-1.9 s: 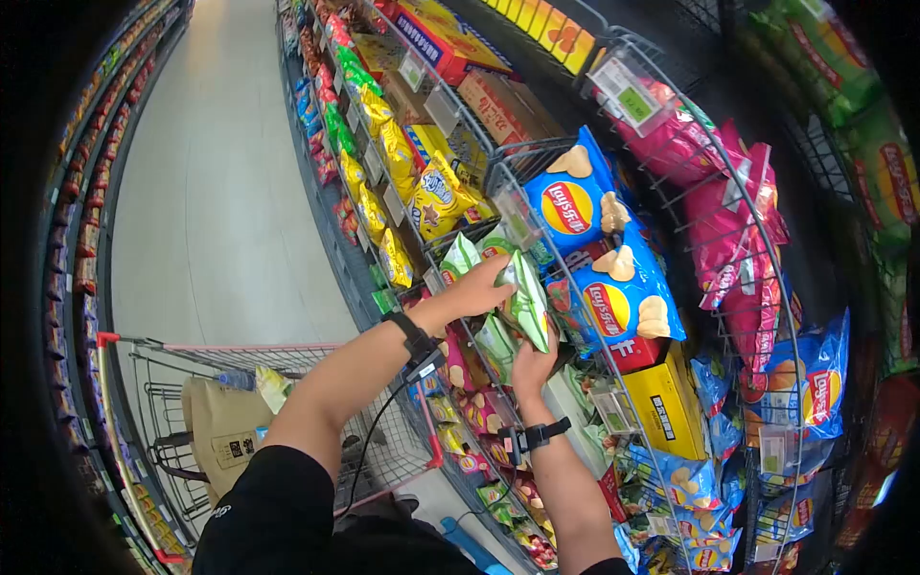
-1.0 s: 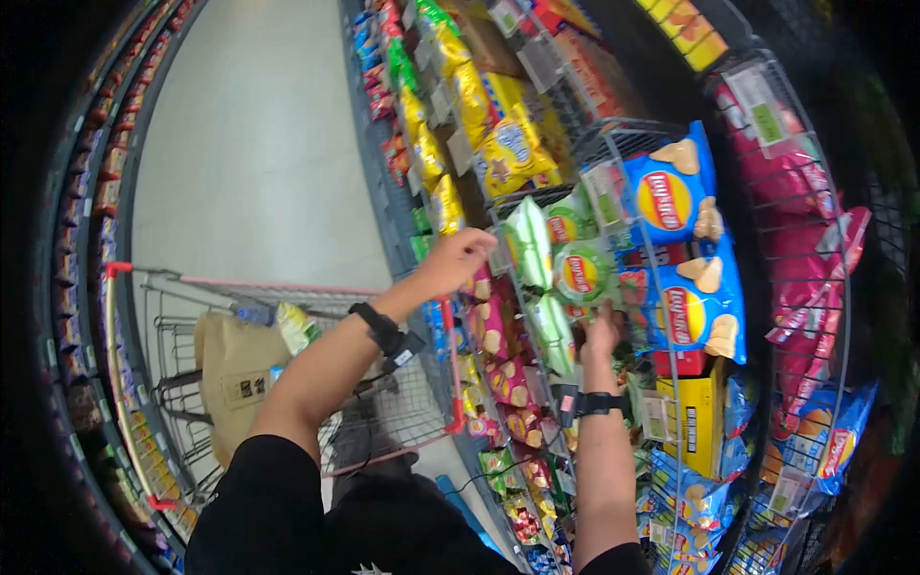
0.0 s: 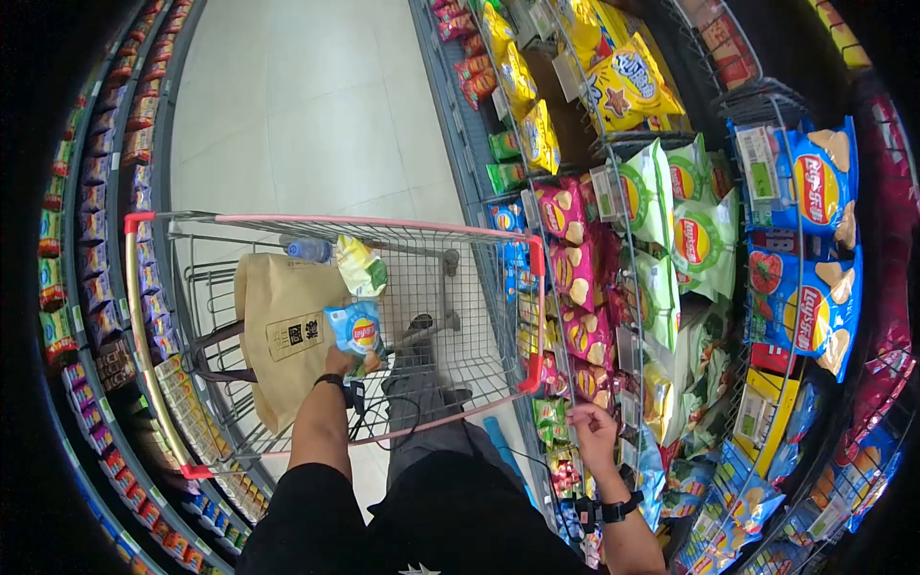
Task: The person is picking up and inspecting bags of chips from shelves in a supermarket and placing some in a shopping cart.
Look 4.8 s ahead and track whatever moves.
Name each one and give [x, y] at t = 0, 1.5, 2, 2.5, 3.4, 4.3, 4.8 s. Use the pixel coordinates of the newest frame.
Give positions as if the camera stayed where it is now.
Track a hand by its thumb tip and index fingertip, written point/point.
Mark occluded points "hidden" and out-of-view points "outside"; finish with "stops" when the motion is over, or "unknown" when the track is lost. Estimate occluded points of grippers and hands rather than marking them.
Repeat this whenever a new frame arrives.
light blue Lay's chip bag: [355, 332] [667, 568] outside [676, 569] [650, 567] [672, 549] [694, 548]
left hand: [358, 353]/[350, 349] [656, 562]/[668, 542] [655, 567]/[674, 546] [653, 565]/[672, 543] [645, 565]/[657, 546] [658, 565]/[673, 547] [686, 553]/[703, 539]
right hand: [576, 415]/[573, 413] [649, 559]/[654, 544] [649, 572]/[652, 558] outside/[666, 564] [657, 572]/[660, 554] [645, 571]/[665, 558] [686, 568]/[696, 560]

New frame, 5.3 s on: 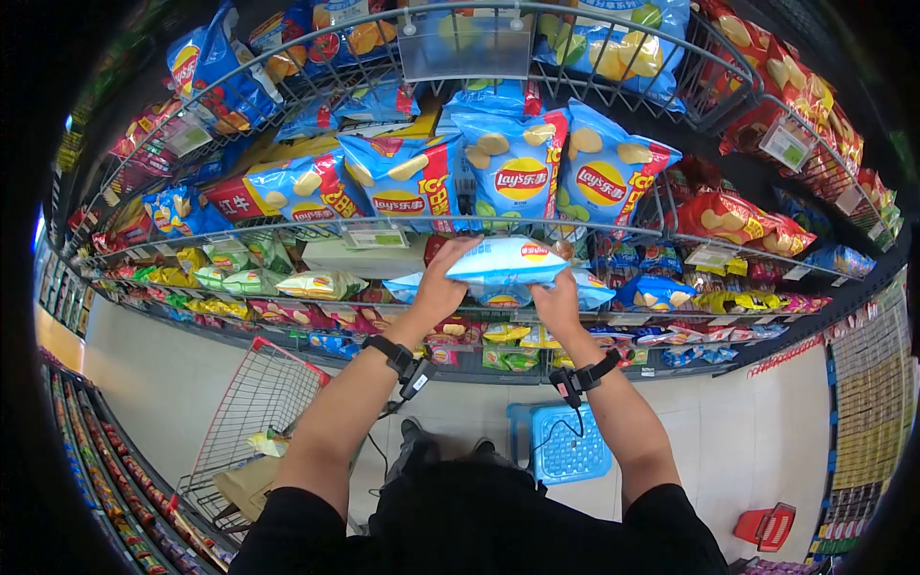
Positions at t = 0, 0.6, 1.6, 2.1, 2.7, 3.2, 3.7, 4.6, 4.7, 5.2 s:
yellow Lay's chip bag: [269, 443] [269, 443] [240, 449] [247, 445] [190, 386] [295, 421] [411, 398] [305, 333] [286, 331] [311, 326]
left hand: [468, 277]/[480, 240] [450, 308]/[449, 289] [276, 458]/[278, 457] [278, 450]/[279, 449] [231, 429]/[230, 427] [306, 489]/[308, 491] [416, 409]/[407, 367] [319, 356]/[318, 338] [309, 351]/[317, 334] [328, 349]/[331, 318]
right hand: [527, 280]/[535, 254] [533, 278]/[548, 262] [323, 444]/[320, 438] [325, 447]/[324, 444] [286, 401]/[287, 413] [366, 423]/[358, 410] [432, 414]/[461, 374] [330, 365]/[343, 322] [325, 348]/[346, 314] [342, 337]/[363, 326]

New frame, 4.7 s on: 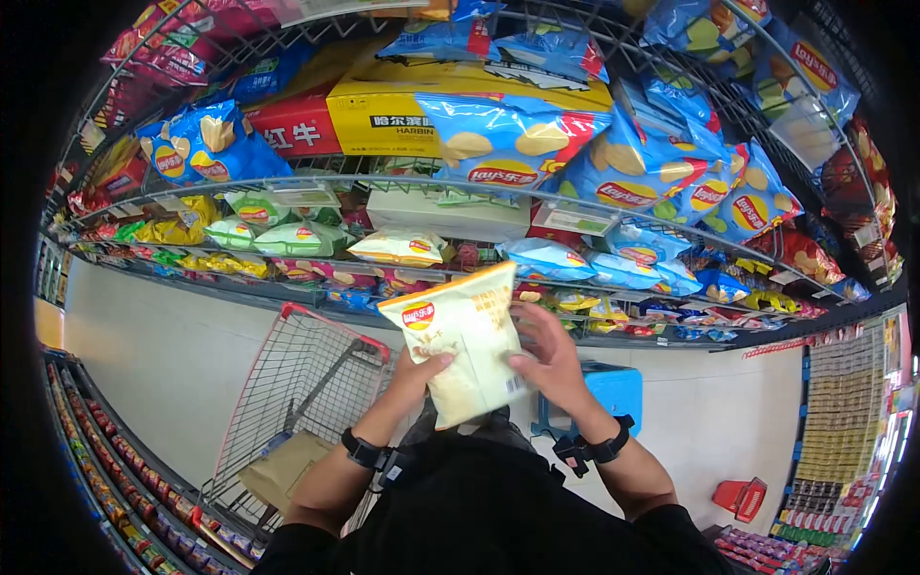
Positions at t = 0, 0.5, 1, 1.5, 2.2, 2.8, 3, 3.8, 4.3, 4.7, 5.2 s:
yellow Lay's chip bag: [463, 344] [491, 336] [502, 328] [500, 330] [484, 317] [454, 361] [463, 303] [457, 240] [474, 233] stops
left hand: [447, 351]/[442, 323] [481, 348]/[468, 303] [495, 322]/[488, 293] [488, 309]/[489, 296] [465, 288]/[481, 287] [476, 333]/[495, 330] [418, 271]/[428, 254] [379, 249]/[394, 227] [403, 291]/[415, 283] [466, 388]/[478, 392] [480, 395]/[492, 402]
right hand: [510, 357]/[524, 306] [508, 334]/[518, 313] [527, 322]/[526, 308] [520, 320]/[514, 315] [519, 318]/[518, 294] [485, 357]/[478, 308] [496, 312]/[506, 276] [472, 255]/[464, 220] [499, 346]/[501, 333] [526, 474]/[519, 462] [522, 472]/[514, 464]

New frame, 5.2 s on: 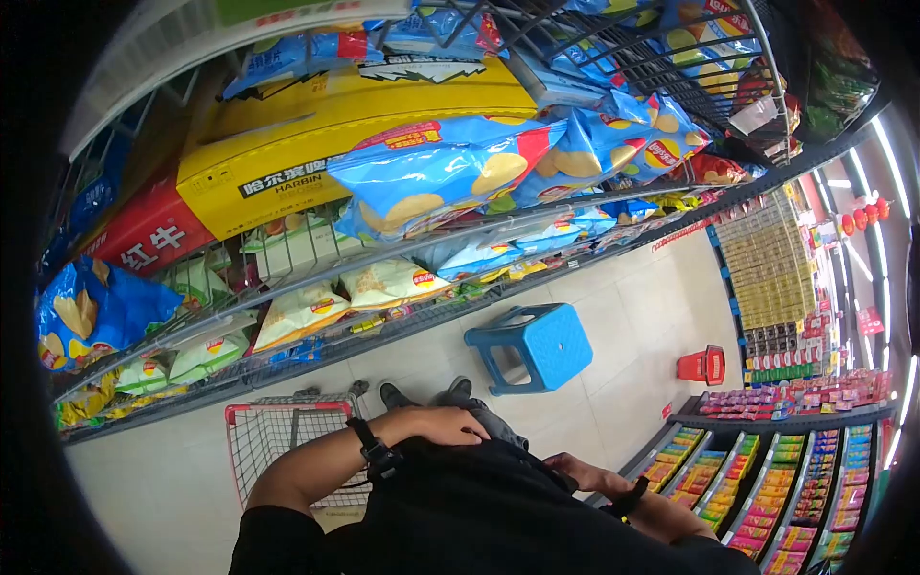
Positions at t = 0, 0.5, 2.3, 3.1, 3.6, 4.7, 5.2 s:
wire shopping cart with red trim: [295, 460] hidden hidden hidden [318, 494] [348, 566] outside
left hand: [478, 443]/[489, 439] [488, 427]/[496, 423] unknown
right hand: [548, 482]/[534, 476] [553, 459]/[544, 453] unknown

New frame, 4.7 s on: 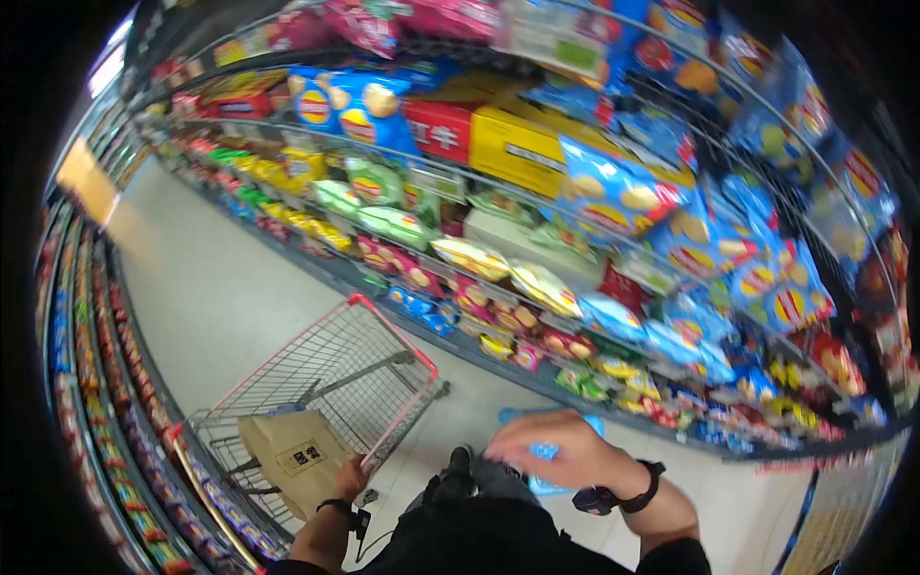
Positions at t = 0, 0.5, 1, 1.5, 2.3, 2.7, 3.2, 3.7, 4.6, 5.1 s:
wire shopping cart with red trim: [313, 413] [287, 431] [227, 402] [204, 379] [200, 354] [198, 352] [193, 349] [186, 335] [161, 281] [163, 261]
left hand: [372, 463]/[366, 462] [352, 463]/[351, 467] [283, 409]/[286, 418] [252, 379]/[255, 388] [232, 354]/[235, 364] [234, 357]/[236, 366] [231, 357]/[233, 367] [223, 353]/[224, 361] [184, 287]/[185, 290] [184, 272]/[181, 277]
right hand: [511, 460]/[499, 455] [568, 473]/[567, 471] [482, 466]/[481, 464] [462, 464]/[465, 463] [463, 496]/[465, 493] [436, 467]/[439, 464] [418, 442]/[421, 441] [374, 341]/[376, 343] [290, 342]/[294, 344] [281, 295]/[285, 297]

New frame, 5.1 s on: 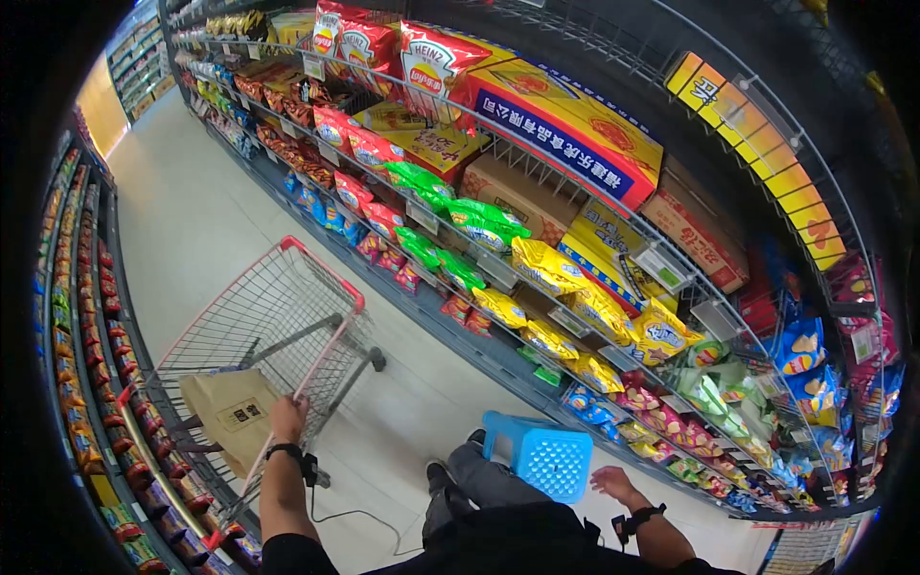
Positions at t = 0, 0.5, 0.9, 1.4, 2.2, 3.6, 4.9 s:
wire shopping cart with red trim: [247, 371] [238, 334] [231, 282] [240, 262] stops
bright green Bugles bag: [420, 184] [420, 184] [417, 177] [411, 163] [413, 268] [416, 243] [396, 258]
left hand: [306, 400]/[296, 403] [297, 373]/[290, 379] [285, 329]/[277, 333] [282, 312]/[273, 310] [411, 228]/[412, 207] [371, 242]/[378, 213] [376, 234]/[386, 210]
right hand: [593, 479]/[591, 477] [491, 326]/[493, 313] [412, 176]/[419, 159] [419, 147]/[420, 143] [479, 202]/[478, 200] [417, 216]/[430, 209] [432, 204]/[435, 197]

